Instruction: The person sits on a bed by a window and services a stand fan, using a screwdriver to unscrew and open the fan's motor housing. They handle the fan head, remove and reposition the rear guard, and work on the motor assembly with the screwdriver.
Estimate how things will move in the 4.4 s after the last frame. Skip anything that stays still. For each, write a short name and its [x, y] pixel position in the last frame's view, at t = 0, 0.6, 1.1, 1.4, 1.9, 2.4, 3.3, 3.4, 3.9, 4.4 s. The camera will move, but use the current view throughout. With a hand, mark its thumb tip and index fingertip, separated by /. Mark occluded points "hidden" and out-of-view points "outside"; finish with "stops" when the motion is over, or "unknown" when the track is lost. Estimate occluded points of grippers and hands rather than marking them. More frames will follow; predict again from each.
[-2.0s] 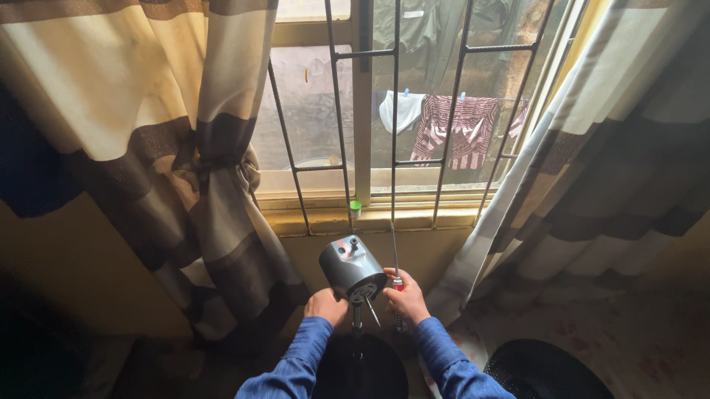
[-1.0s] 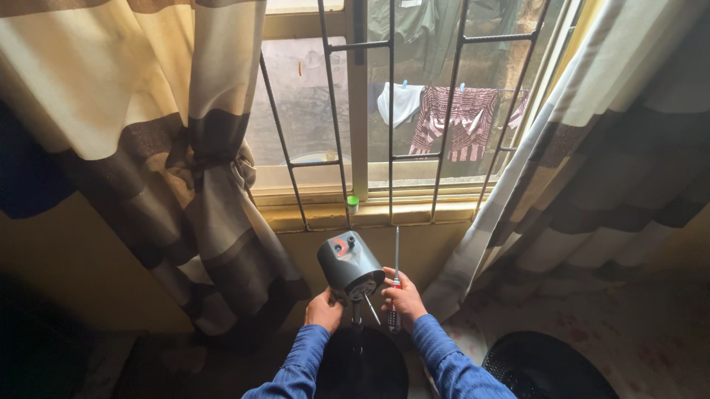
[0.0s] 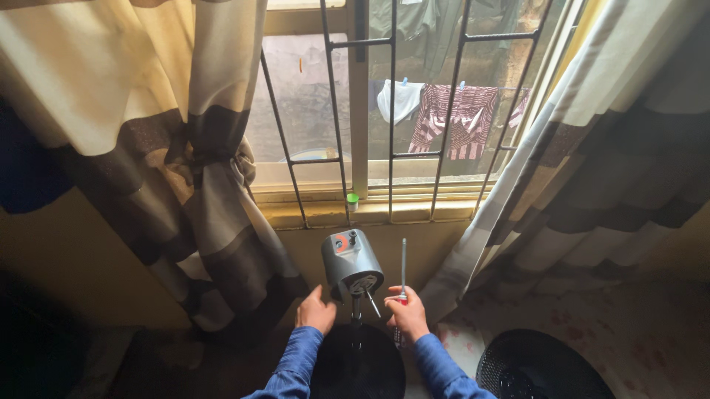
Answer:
screwdriver with red and white handle: [403, 294] [386, 311] [376, 312] [370, 313] [353, 320] [379, 311] [382, 280] [380, 280] [408, 297] [400, 362]
left hand: [333, 297]/[320, 277] [351, 287]/[340, 246] [329, 286]/[322, 245] [327, 283]/[323, 241] [329, 281]/[341, 242] [342, 283]/[334, 241] [330, 288]/[324, 258] [330, 290]/[322, 257] [325, 308]/[334, 307] [371, 361]/[381, 359]
right hand: [385, 297]/[388, 284] [369, 308]/[370, 305] [361, 308]/[361, 305] [355, 306]/[354, 306] [334, 314]/[335, 316] [362, 304]/[365, 308] [372, 291]/[368, 268] [371, 291]/[367, 268] [390, 304]/[393, 287] [392, 383]/[394, 350]

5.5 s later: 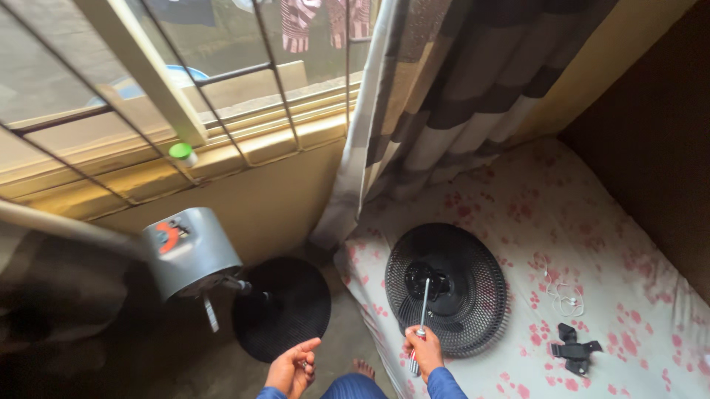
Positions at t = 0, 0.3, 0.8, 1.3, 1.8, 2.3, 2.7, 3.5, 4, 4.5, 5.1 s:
grey fan motor housing: [192, 253] [192, 253] [192, 253] [192, 253] [192, 253] [192, 253] [192, 253] [192, 253] [192, 253] [219, 227] [216, 224]
screwdriver with red and white handle: [422, 329] [426, 312] [413, 287] [404, 289] [438, 291] [409, 305] [382, 286] [349, 309] [360, 307] [366, 325] [355, 291]
round black motor cover plate: [425, 280] [425, 280] [425, 280] [418, 283] [410, 280] [364, 298] [330, 309] [291, 327] [309, 306] [315, 318] [300, 295]
left hand: [310, 347]/[323, 334] [342, 330]/[348, 333] [363, 322]/[373, 322] [347, 333]/[357, 332] [347, 326]/[353, 326] [324, 299]/[337, 304] [314, 329]/[321, 322] [280, 346]/[289, 332] [218, 300]/[192, 271] [211, 252]/[187, 199] [207, 249]/[179, 194]
right hand: [401, 323]/[403, 325] [407, 308]/[409, 307] [403, 282]/[405, 280] [399, 285]/[403, 285] [422, 283]/[422, 284] [400, 296]/[392, 293] [364, 283]/[357, 281] [323, 318]/[324, 300] [337, 305]/[336, 289] [346, 320]/[346, 304] [335, 294]/[334, 277]

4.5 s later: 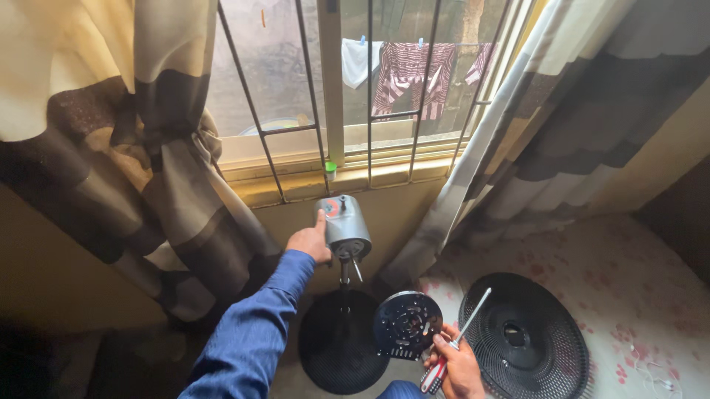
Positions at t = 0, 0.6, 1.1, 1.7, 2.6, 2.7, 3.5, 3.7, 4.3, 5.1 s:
screwdriver with red and white handle: [455, 341] [444, 309] [434, 285] [429, 284] [421, 288] [420, 289] [405, 286] [402, 286] [400, 276] [396, 263]
round black motor cover plate: [407, 325] [394, 302] [384, 282] [381, 283] [374, 293] [373, 292] [362, 288] [358, 289] [357, 280] [352, 268]
left hand: [328, 250]/[320, 205] [328, 245]/[322, 197] [322, 253]/[316, 210] [325, 259]/[314, 217] [318, 255]/[310, 258] [321, 258]/[311, 258] [330, 291]/[331, 285] [331, 293]/[331, 291] [329, 284]/[327, 275] [324, 274]/[323, 263]
right hand: [436, 331]/[435, 319] [426, 307]/[424, 294] [418, 287]/[415, 276] [413, 282]/[411, 271] [404, 286]/[402, 275] [402, 286]/[400, 276] [385, 282]/[382, 271] [383, 282]/[380, 271] [380, 269]/[378, 258] [375, 257]/[375, 246]

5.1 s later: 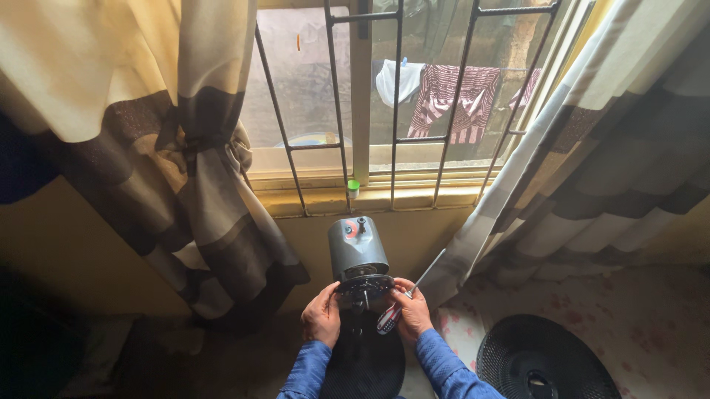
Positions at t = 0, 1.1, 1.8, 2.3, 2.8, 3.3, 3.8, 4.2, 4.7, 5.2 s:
screwdriver with red and white handle: [410, 292] [408, 289] [407, 283] [409, 276] [404, 276] stops
round black motor cover plate: [364, 292] [364, 288] [363, 280] stops
left hand: [335, 294]/[336, 282] [338, 283]/[334, 280] [336, 283]/[334, 276] [340, 282]/[337, 272] [337, 280]/[334, 267] [349, 285]/[316, 263] [354, 282]/[343, 269] [356, 286]/[335, 257] [351, 297]/[325, 241] [348, 287]/[325, 238]
right hand: [389, 283]/[390, 271] [387, 282]/[389, 270] [387, 275]/[387, 266] [391, 265]/[394, 258] [385, 271]/[385, 258] [381, 272]/[383, 255] [382, 279]/[384, 250] [383, 274]/[383, 249] [384, 274]/[387, 265] [385, 275]/[387, 254]

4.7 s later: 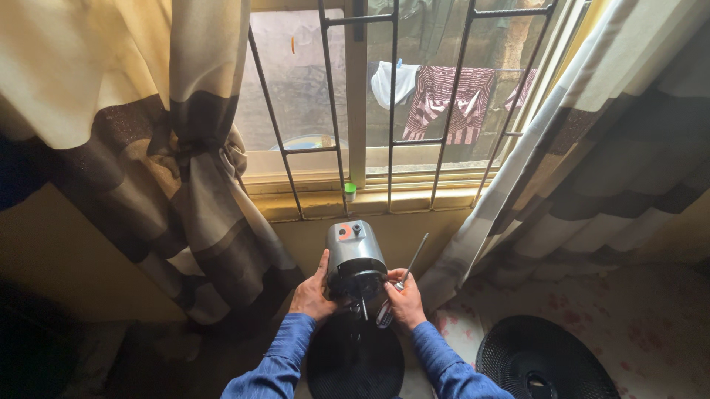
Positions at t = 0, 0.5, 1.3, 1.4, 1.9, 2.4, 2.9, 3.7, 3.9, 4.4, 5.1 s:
screwdriver with red and white handle: [401, 283] [400, 280] [400, 286] [400, 286] [405, 290] [404, 294] [403, 296] [404, 299] [404, 300] [403, 296] [403, 290]
round black motor cover plate: [359, 282] [358, 279] [357, 280] [358, 280] [360, 281] [358, 291] [359, 291] [360, 297] stops
left hand: [349, 301]/[322, 245] [346, 291]/[322, 242] [343, 301]/[322, 241] [341, 299]/[327, 240] [340, 295]/[335, 243] [349, 306]/[337, 274] [343, 306]/[323, 272] [343, 309]/[328, 278] [346, 309]/[320, 277] [340, 301]/[318, 265] [340, 300]/[328, 275]
right hand: [382, 277]/[385, 268] [383, 279]/[385, 257] [380, 278]/[384, 272] [380, 278]/[384, 271] [383, 281]/[389, 273] [382, 287]/[387, 278] [383, 289]/[388, 283] [382, 295]/[387, 287] [383, 295]/[388, 288] [384, 295]/[390, 271] [386, 292]/[385, 269]

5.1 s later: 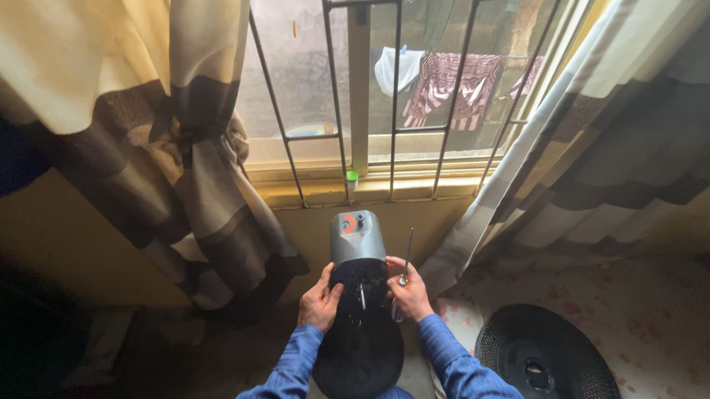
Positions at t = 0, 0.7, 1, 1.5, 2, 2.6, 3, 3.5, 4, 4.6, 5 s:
screwdriver with red and white handle: [404, 278] [405, 281] [406, 280] [403, 274] [401, 269] [400, 266] [399, 263] [397, 262] stops
round black motor cover plate: [361, 287] [364, 287] [363, 284] [364, 276] [360, 270] [360, 266] stops
left hand: [341, 287]/[330, 263] [348, 297]/[320, 264] [346, 288]/[325, 256] [344, 283]/[330, 248] [341, 277]/[334, 246] [342, 268]/[331, 257] [344, 267]/[328, 233] [347, 249]/[325, 229] stops
right hand: [387, 280]/[386, 257] [387, 277]/[388, 268] [387, 274]/[389, 263] [388, 273]/[389, 254] [384, 265]/[387, 255] [381, 260]/[385, 251] [381, 258]/[384, 248] stops

